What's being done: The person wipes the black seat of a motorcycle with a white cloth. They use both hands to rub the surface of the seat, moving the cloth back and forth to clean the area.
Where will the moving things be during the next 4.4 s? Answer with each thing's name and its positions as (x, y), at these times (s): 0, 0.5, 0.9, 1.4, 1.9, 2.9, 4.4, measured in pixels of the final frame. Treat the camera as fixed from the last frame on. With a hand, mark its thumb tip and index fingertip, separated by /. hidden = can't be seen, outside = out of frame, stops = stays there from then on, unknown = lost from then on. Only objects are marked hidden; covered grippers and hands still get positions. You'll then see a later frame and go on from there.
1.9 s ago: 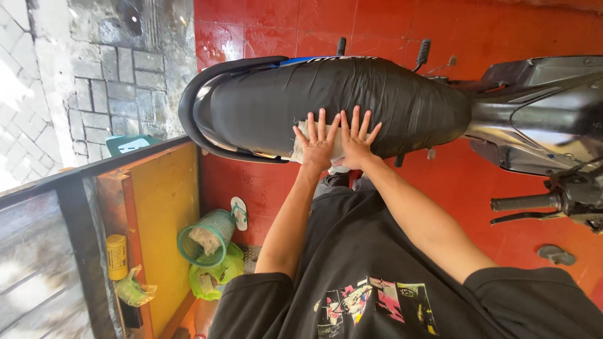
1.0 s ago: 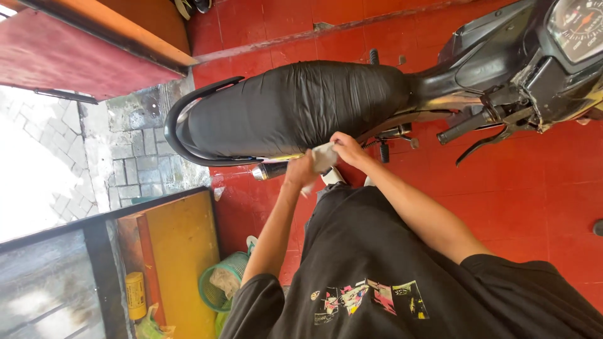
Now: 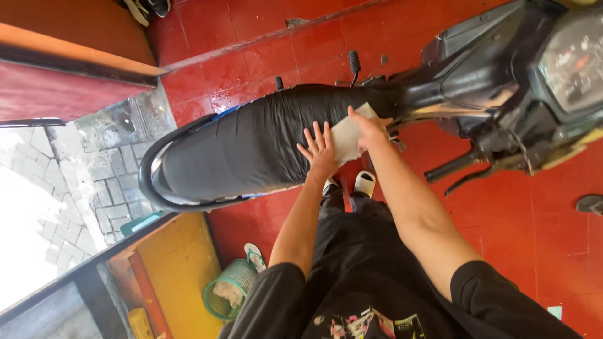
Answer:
white cleaning cloth: (349, 136) (350, 135) (352, 135) (361, 150) (388, 156) (380, 97) (359, 114)
left hand: (340, 167)/(327, 124) (340, 171)/(328, 126) (343, 168)/(330, 124) (344, 160)/(344, 152) (379, 172)/(377, 150) (310, 127)/(296, 107) (312, 125)/(299, 104)
right hand: (344, 110)/(387, 121) (345, 103)/(388, 117) (350, 106)/(399, 119) (363, 150)/(361, 160) (394, 146)/(394, 146) (387, 99)/(387, 92) (384, 80)/(378, 84)

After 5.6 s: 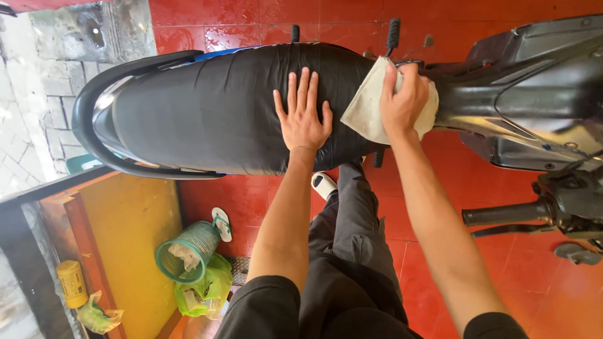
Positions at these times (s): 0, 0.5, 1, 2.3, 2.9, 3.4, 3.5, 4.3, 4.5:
white cleaning cloth: (384, 105) (381, 84) (375, 75) (384, 91) (376, 90) (380, 86) (380, 91) stops
left hand: (326, 103)/(315, 73) (326, 101)/(314, 70) (320, 93)/(309, 62) (382, 62)/(371, 64) (380, 58)/(368, 65) (383, 61)/(370, 66) (384, 60)/(370, 66) (386, 78)/(370, 78) (380, 99)/(370, 81)
right hand: (390, 66)/(396, 76) (370, 39)/(376, 33) (362, 50)/(365, 55) (430, 74)/(434, 70) (418, 72)/(413, 75) (425, 68)/(414, 80) (426, 67)/(414, 80) (422, 86)/(413, 88) (424, 83)/(415, 85)

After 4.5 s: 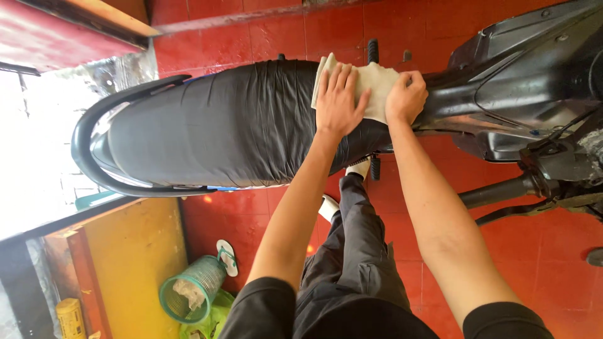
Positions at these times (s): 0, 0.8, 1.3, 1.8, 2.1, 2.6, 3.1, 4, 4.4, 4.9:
white cleaning cloth: (367, 89) (361, 89) (365, 87) (367, 89) (365, 85) (368, 63) (368, 65) (327, 63) (321, 53) (326, 63)
left hand: (367, 89)/(356, 75) (293, 76)/(281, 57) (296, 74)/(284, 54) (294, 74)/(283, 54) (293, 76)/(282, 57) (293, 73)/(282, 54) (292, 71)/(280, 52) (289, 79)/(278, 50) stops
right hand: (409, 75)/(402, 78) (413, 68)/(406, 71) (416, 68)/(407, 68) (415, 70)/(406, 69) (417, 65)/(413, 57) (317, 84)/(329, 45) (327, 62)/(325, 51) (324, 39)/(328, 35) (322, 33)/(323, 37) (327, 39)/(329, 42)

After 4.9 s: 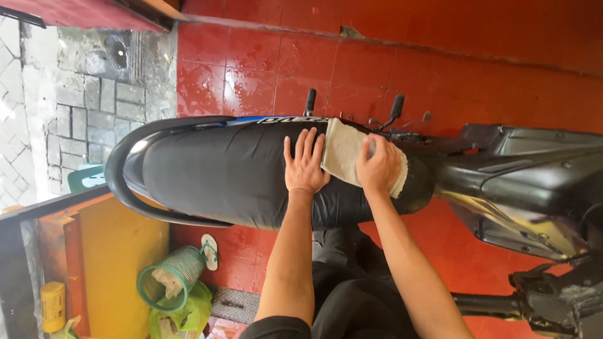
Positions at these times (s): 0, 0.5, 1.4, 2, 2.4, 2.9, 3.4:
white cleaning cloth: (363, 157) (366, 159) (409, 182) (406, 177) (406, 179) (407, 182) (401, 184)
left hand: (327, 163)/(323, 136) (328, 162)/(325, 137) (330, 156)/(324, 137) (329, 153)/(323, 134) (328, 153)/(323, 134) (329, 156)/(324, 137) (360, 172)/(336, 148)
right hand: (369, 139)/(370, 139) (381, 179)/(395, 169) (428, 209)/(443, 198) (423, 166)/(417, 158) (420, 168)/(414, 160) (420, 170)/(415, 164) (406, 172)/(413, 166)

